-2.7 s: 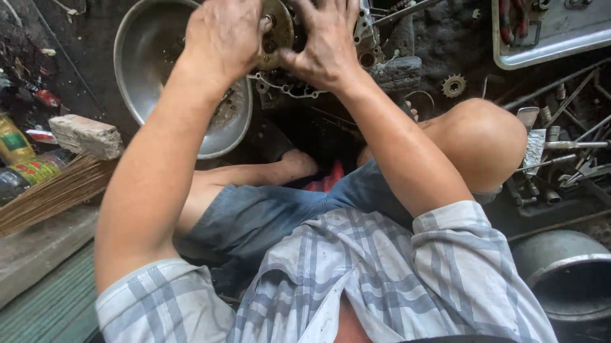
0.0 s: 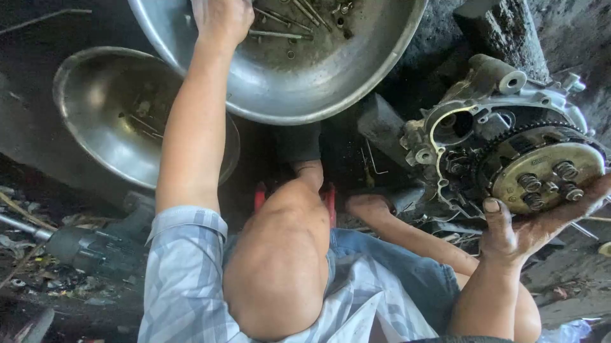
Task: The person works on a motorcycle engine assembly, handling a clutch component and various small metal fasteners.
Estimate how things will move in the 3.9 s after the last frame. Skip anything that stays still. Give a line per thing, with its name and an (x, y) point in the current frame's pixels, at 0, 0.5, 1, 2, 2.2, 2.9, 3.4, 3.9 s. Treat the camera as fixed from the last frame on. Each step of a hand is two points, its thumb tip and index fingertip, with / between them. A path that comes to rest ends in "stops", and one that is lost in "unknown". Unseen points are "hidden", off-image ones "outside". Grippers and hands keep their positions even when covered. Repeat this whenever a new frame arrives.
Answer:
small round metal bearing: hidden hidden hidden hidden hidden (287, 32) (272, 25) (266, 24)
right hand: (488, 203)/(605, 180) (492, 201)/(609, 179) (492, 201)/(605, 179) (485, 203)/(594, 181) (487, 202)/(596, 181) (483, 203)/(600, 180) (484, 202)/(596, 177) (481, 201)/(590, 180)

